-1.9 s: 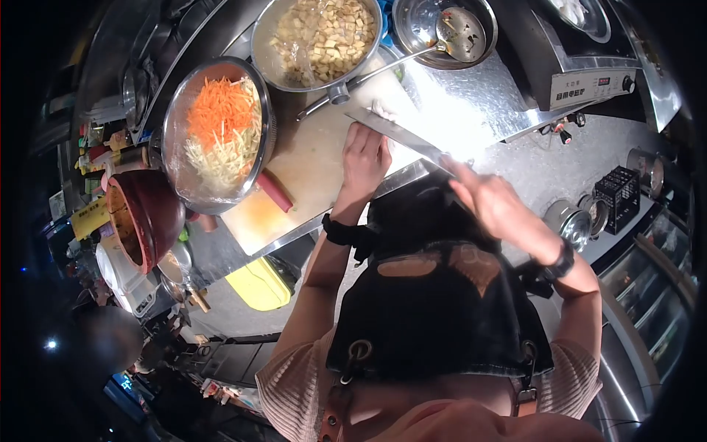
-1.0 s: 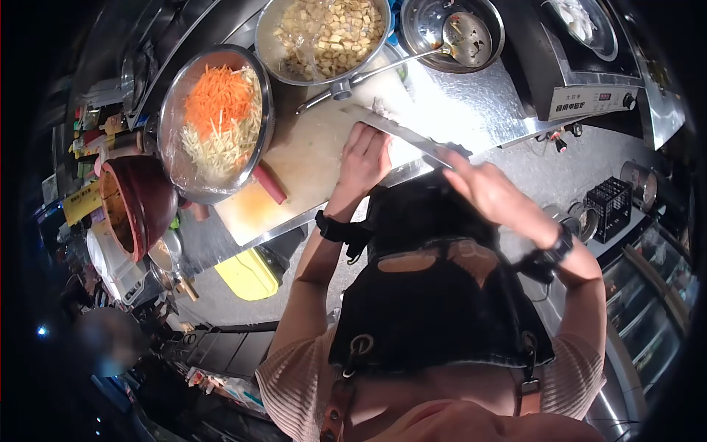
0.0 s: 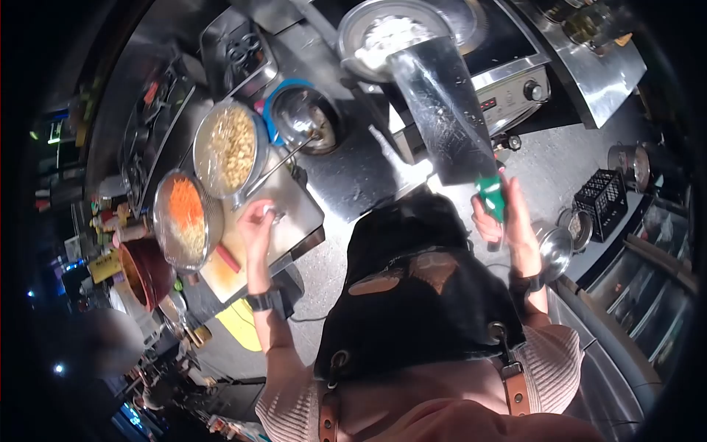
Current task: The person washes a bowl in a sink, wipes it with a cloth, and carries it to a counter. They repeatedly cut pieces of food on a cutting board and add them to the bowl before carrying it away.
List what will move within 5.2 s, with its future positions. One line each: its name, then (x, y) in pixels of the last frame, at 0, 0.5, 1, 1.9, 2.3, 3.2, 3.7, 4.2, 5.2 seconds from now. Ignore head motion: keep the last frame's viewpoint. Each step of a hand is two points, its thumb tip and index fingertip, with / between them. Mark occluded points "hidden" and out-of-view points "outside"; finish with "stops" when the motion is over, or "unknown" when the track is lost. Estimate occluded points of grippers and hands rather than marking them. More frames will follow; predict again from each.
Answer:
green-handled cleaver: (451, 130) (539, 91) (536, 80) (540, 82) (540, 91) (508, 94) (509, 98) (523, 94) (287, 221)
peeled raw shrimp: (272, 212) (384, 24) hidden hidden hidden hidden hidden hidden hidden
peeled raw shrimp: hidden hidden hidden (374, 16) (377, 4) (326, 32) (351, 23) (373, 9) (263, 233)
left hand: (271, 209)/(270, 200) (394, 28)/(396, 13) (402, 62)/(421, 51) (363, 8)/(373, 16) outside/(377, 2) (337, 37)/(337, 29) (366, 29)/(364, 18) (383, 26)/(377, 1) (271, 241)/(248, 235)
right hand: (516, 177)/(474, 183) (584, 147)/(534, 141) (579, 133)/(535, 129) (581, 137)/(537, 129) (579, 151)/(538, 140) (558, 158)/(505, 159) (556, 163)/(505, 162) (564, 156)/(516, 151) (330, 235)/(328, 217)

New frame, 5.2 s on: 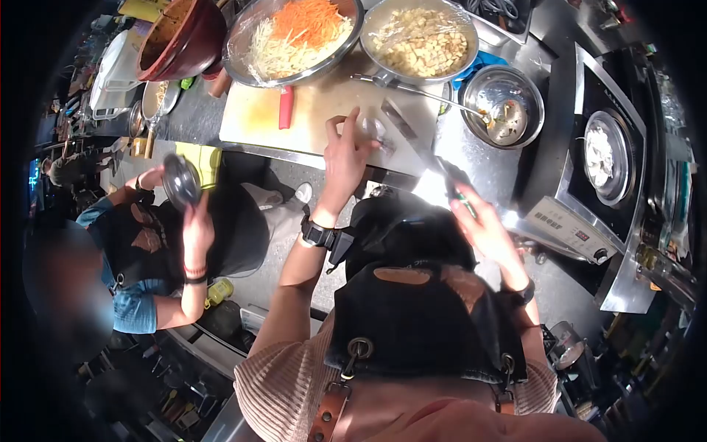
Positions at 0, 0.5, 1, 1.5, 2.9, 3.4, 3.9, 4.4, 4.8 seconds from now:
green-handled cleaver: (422, 150) (398, 164) (404, 161) (385, 143) (483, 190) (594, 253) (604, 259) stops
peeled raw shrimp: (373, 129) (372, 127) (372, 127) (373, 127) (372, 120) (625, 163) hidden hidden hidden
left hand: (368, 143)/(359, 115) (373, 164)/(380, 150) (372, 159)/(380, 144) (371, 160)/(378, 145) (374, 124)/(377, 115) (626, 176)/(626, 167) (609, 149)/(611, 136) (618, 141)/(617, 142) (597, 150)/(606, 153)
right hand: (457, 206)/(455, 187) (437, 213)/(435, 186) (446, 202)/(441, 179) (423, 184)/(420, 162) (506, 253)/(503, 233) (584, 304)/(575, 287) (596, 303)/(588, 285) stops

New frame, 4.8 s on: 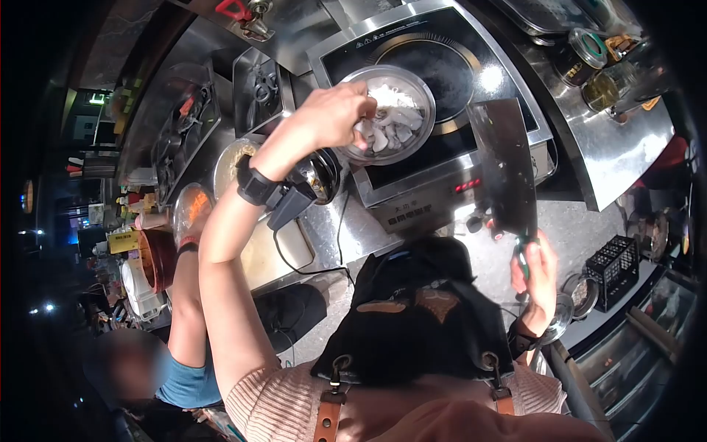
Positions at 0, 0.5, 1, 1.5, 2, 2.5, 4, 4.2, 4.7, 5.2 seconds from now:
green-handled cleaver: (506, 181) (509, 186) (506, 187) (502, 185) (495, 182) (488, 178) (274, 269) (281, 267) (267, 256) (271, 258)
peeled raw shrimp: hidden hidden hidden hidden hidden (363, 95) (274, 261) (273, 259) stops
left hand: (354, 128)/(372, 111) (356, 102)/(371, 93) (358, 120)/(372, 96) (367, 122)/(386, 93) (381, 117)/(394, 71) (365, 94)/(376, 78) (265, 266)/(263, 258) (276, 271)/(273, 259) (277, 271)/(274, 263) (279, 265)/(274, 258)
right hand: (532, 243)/(517, 225) (534, 248)/(518, 231) (531, 249)/(516, 233) (530, 247)/(515, 229) (525, 245)/(511, 226) (519, 244)/(504, 223) (301, 288)/(299, 269) (313, 296)/(307, 275) (293, 279)/(291, 262) (290, 281)/(295, 265)

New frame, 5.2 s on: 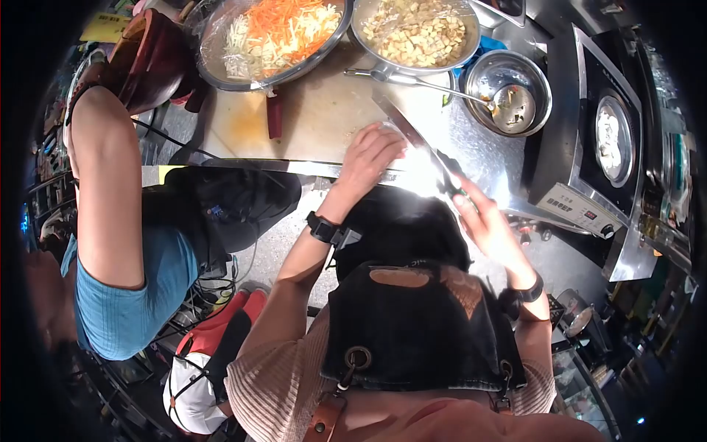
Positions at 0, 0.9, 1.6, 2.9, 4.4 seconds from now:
green-handled cleaver: (421, 144) (440, 143) (405, 152) (412, 145) (575, 183)
peeled raw shrimp: (390, 133) (388, 132) (387, 132) (401, 145) (379, 139)
left hand: (396, 155)/(402, 143) (387, 160)/(396, 147) (386, 158)/(395, 150) (399, 159)/(393, 150) (383, 142)/(385, 134)
right hand: (458, 197)/(455, 176) (471, 199)/(467, 182) (446, 209)/(442, 178) (459, 181)/(449, 165) (581, 247)/(572, 226)

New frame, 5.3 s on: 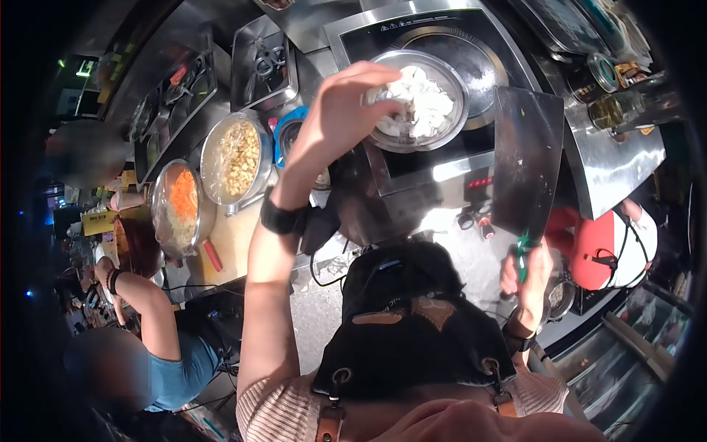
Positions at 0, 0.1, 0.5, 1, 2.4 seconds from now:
green-handled cleaver: (527, 177) (532, 171) (518, 140) (277, 256) hidden
small steel bowl of shrimp: (413, 102) (410, 100) (407, 98) (289, 307) (293, 431)
left hand: (388, 101)/(388, 75) (367, 101)/(353, 86) (360, 128)/(360, 119) (271, 338)/(274, 331) outside
right hand: (543, 248)/(517, 229) (547, 239)/(521, 223) (545, 213)/(524, 200) (311, 271)/(290, 250) (258, 408)/(253, 411)

